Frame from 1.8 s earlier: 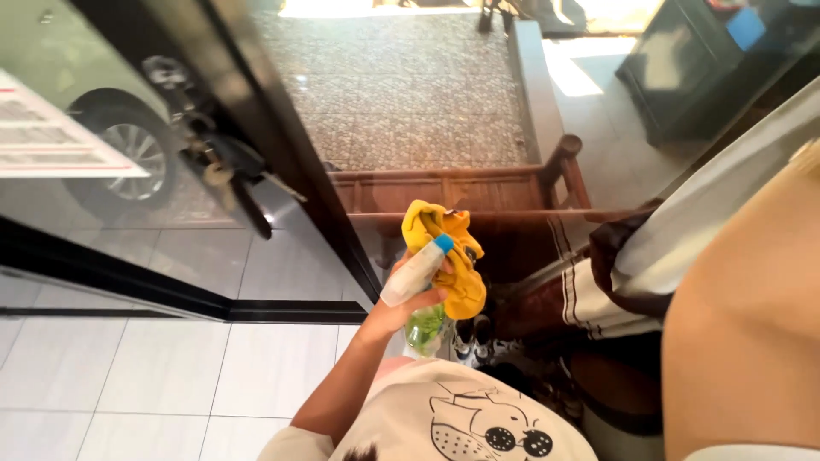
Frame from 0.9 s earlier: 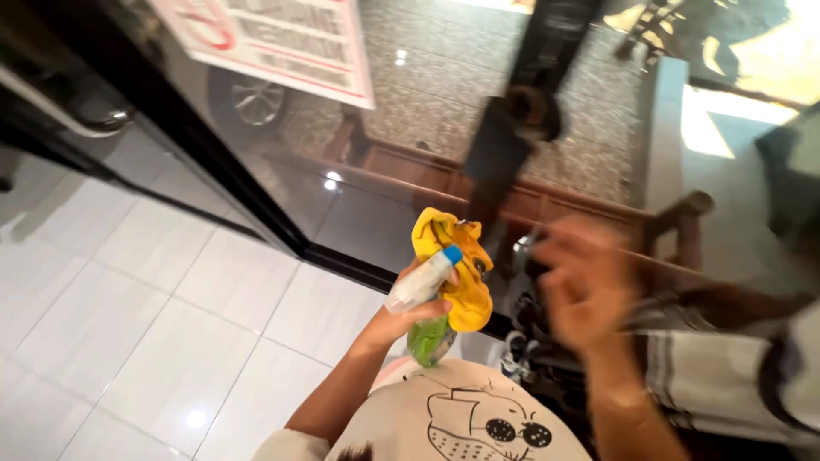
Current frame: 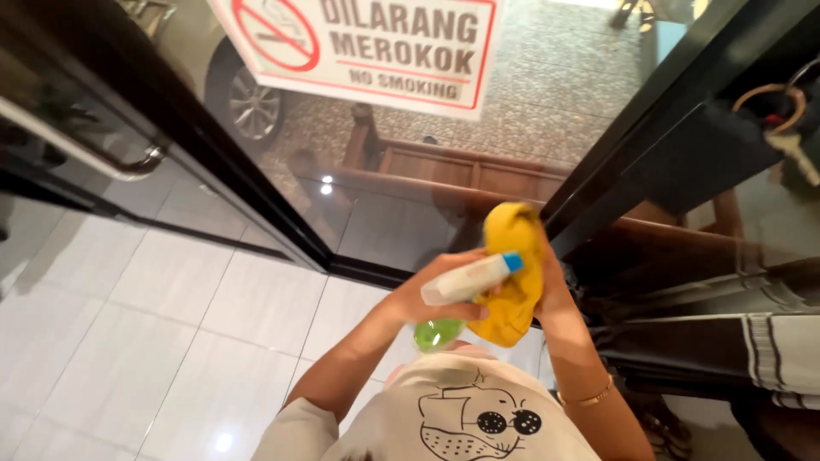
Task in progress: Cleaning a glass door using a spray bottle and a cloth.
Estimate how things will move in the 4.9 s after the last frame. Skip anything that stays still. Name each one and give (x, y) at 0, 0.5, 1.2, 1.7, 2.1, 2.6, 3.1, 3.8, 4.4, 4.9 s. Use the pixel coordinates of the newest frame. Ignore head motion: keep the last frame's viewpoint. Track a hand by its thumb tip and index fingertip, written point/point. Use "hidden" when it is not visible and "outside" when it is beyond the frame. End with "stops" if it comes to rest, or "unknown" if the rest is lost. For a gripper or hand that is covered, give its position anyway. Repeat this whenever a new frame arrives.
spray bottle with blue nozzle and green liquid: (456, 297) (523, 236) (513, 254) (500, 287) (508, 297) (494, 303) (506, 292) (498, 292) (513, 303) (514, 310)
yellow cloth: (511, 275) (534, 311) (601, 246) (675, 252) outside (641, 274) outside (635, 249) outside (796, 229)
left hand: (485, 319)/(504, 277) (562, 240)/(558, 221) (541, 267)/(551, 241) (526, 302)/(527, 287) (536, 313)/(545, 293) (522, 320)/(529, 301) (539, 312)/(541, 288) (527, 310)/(535, 290) (538, 323)/(542, 306) (536, 331)/(550, 309)
right hand: (533, 240)/(516, 217) (559, 287)/(543, 253) (595, 266)/(638, 252) (667, 242)/(745, 265) outside (608, 261)/(638, 257) (781, 125)/outside (600, 235)/(618, 224) outside (784, 227)/outside

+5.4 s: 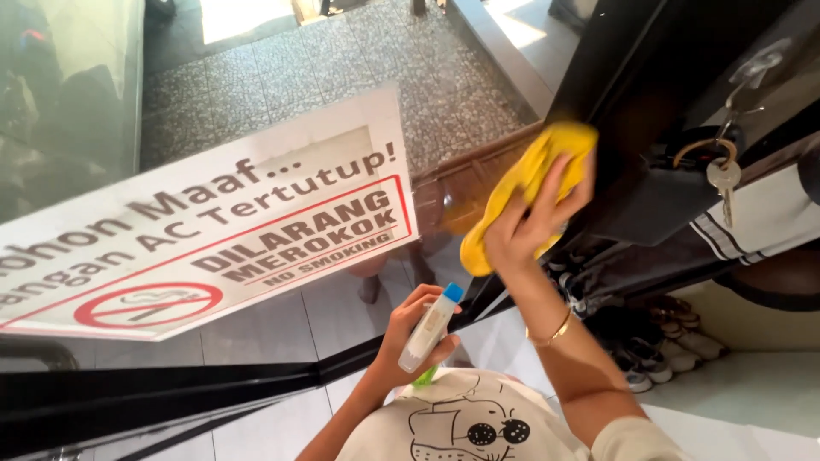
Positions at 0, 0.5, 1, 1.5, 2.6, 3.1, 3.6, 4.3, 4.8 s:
spray bottle with blue nozzle and green liquid: (429, 336) (411, 343) (403, 338) (403, 344) (400, 357) (405, 352) (422, 343) (418, 342) (401, 356)
yellow cloth: (532, 192) (540, 134) (486, 236) (491, 134) (473, 172) (468, 249) (575, 126) (508, 224) (490, 180)
left hand: (457, 340)/(454, 315) (442, 345)/(434, 324) (430, 337)/(424, 322) (431, 344)/(427, 320) (427, 359)/(425, 333) (435, 357)/(432, 330) (452, 352)/(445, 332) (446, 349)/(444, 324) (431, 356)/(426, 332)
right hand: (526, 186)/(568, 152) (475, 159)/(495, 96) (446, 241)/(453, 231) (430, 162)/(442, 109) (451, 199)/(464, 167) (457, 255)/(472, 234) (568, 152)/(649, 94) (505, 215)/(537, 189) (442, 204)/(458, 169)

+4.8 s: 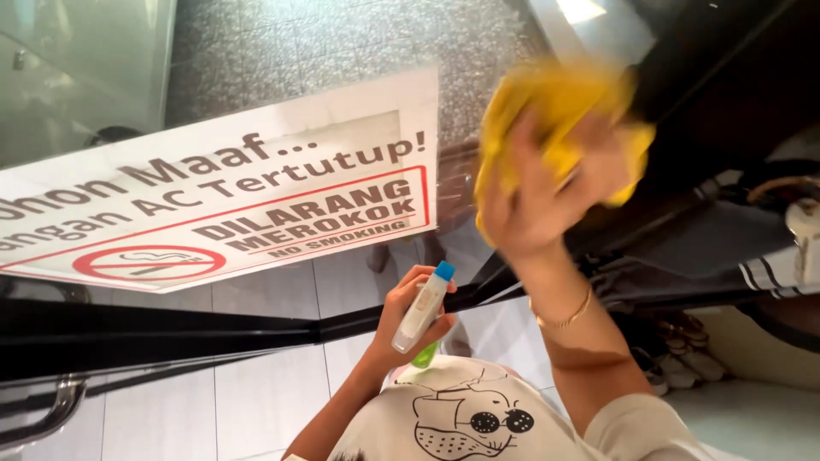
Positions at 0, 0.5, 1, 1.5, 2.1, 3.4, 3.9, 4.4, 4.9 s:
spray bottle with blue nozzle and green liquid: (424, 315) (413, 314) (407, 326) (425, 318) (442, 317) (369, 344) (382, 346) (369, 343) (380, 338)
yellow cloth: (557, 141) (494, 233) (534, 187) (503, 237) (557, 191) (528, 190) (516, 186) (518, 191) (522, 185)
left hand: (455, 320)/(451, 296) (439, 317)/(435, 291) (436, 325)/(432, 300) (453, 321)/(451, 294) (470, 314)/(465, 291) (394, 347)/(396, 325) (407, 359)/(413, 335) (397, 351)/(399, 324) (411, 348)/(412, 324)
right hand: (499, 163)/(525, 126) (457, 240)/(459, 245) (516, 197)/(543, 169) (480, 248)/(483, 232) (543, 195)/(597, 170) (553, 149)/(616, 143) (510, 128)/(577, 119) (511, 129)/(576, 117) (508, 122)/(567, 107)

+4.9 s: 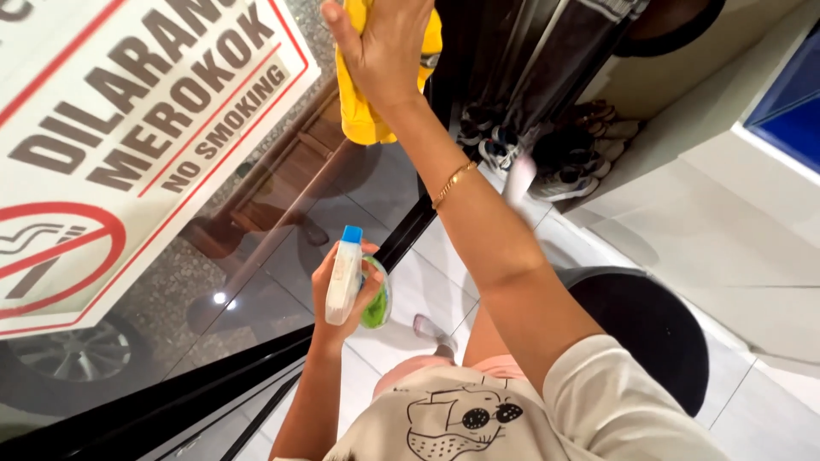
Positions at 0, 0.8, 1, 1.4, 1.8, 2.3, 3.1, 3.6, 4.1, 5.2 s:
spray bottle with blue nozzle and green liquid: (351, 280) (349, 283) (339, 287) (336, 294) (334, 310) (321, 324) (241, 414) outside outside outside
yellow cloth: (382, 70) (409, 95) (394, 116) (383, 126) (360, 97) (353, 146) (361, 184) (319, 229) (80, 317) outside
left hand: (382, 272)/(371, 252) (375, 270)/(361, 251) (367, 272)/(351, 253) (361, 274)/(343, 258) (358, 291)/(340, 277) (345, 304)/(324, 291) (248, 389)/(228, 382) (104, 447)/(89, 448) outside/(128, 460) outside/(172, 460)
right hand: (326, 15)/outside (382, 91)/(435, 31) (368, 123)/(401, 72) (346, 134)/(362, 95) (326, 90)/(333, 35) (320, 159)/(314, 132) (340, 173)/(360, 137) (306, 209)/(329, 178) (75, 317)/(47, 289) outside

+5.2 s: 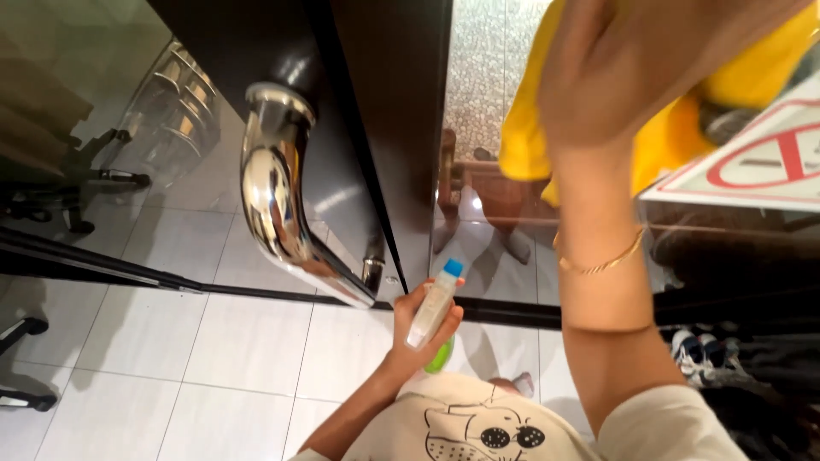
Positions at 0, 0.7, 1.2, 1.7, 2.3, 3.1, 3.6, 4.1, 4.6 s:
spray bottle with blue nozzle and green liquid: (436, 314) (414, 306) (414, 307) (415, 300) (436, 301) (430, 283) (433, 292) (441, 286) (432, 295)
yellow cloth: (621, 96) (490, 200) (489, 207) (487, 214) (637, 113) (541, 168) (593, 124) (535, 185) (619, 101)
left hand: (459, 309)/(456, 293) (439, 312)/(441, 288) (442, 315)/(446, 291) (442, 299)/(438, 279) (460, 297)/(457, 286) (452, 279)/(449, 259) (458, 286)/(456, 265) (463, 283)/(462, 263) (455, 290)/(454, 270)
right hand: (573, 43)/outside (452, 199)/(443, 194) unknown

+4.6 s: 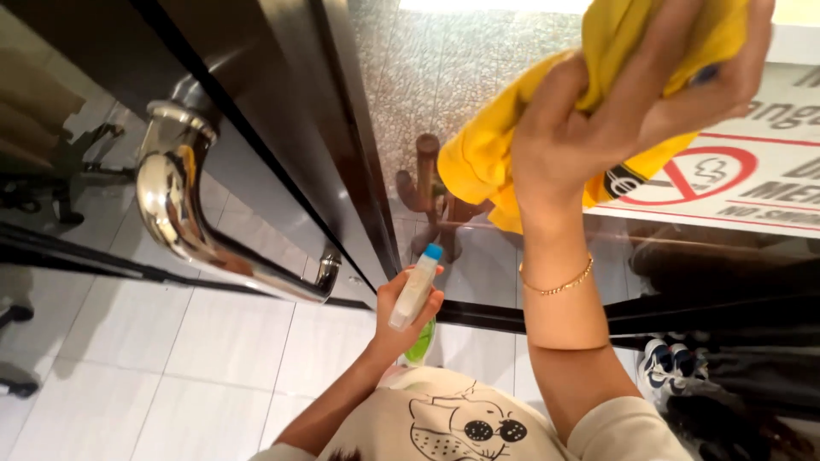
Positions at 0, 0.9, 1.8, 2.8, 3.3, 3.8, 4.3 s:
spray bottle with blue nozzle and green liquid: (416, 298) (402, 300) (396, 302) (443, 263) (408, 294) (403, 305) (386, 317)
yellow cloth: (589, 115) (512, 86) (485, 207) (521, 238) (487, 210) (526, 164) (470, 128)
left hand: (439, 294)/(439, 275) (422, 292)/(419, 270) (420, 291)/(415, 268) (466, 260)/(461, 240) (430, 284)/(425, 268) (421, 296)/(415, 278) (405, 306)/(400, 288)
right hand: (585, 70)/outside (463, 34)/outside (451, 198)/(436, 185) (523, 237)/(535, 205) (439, 202)/(440, 185) (508, 165)/(508, 128) (419, 119)/(400, 82)

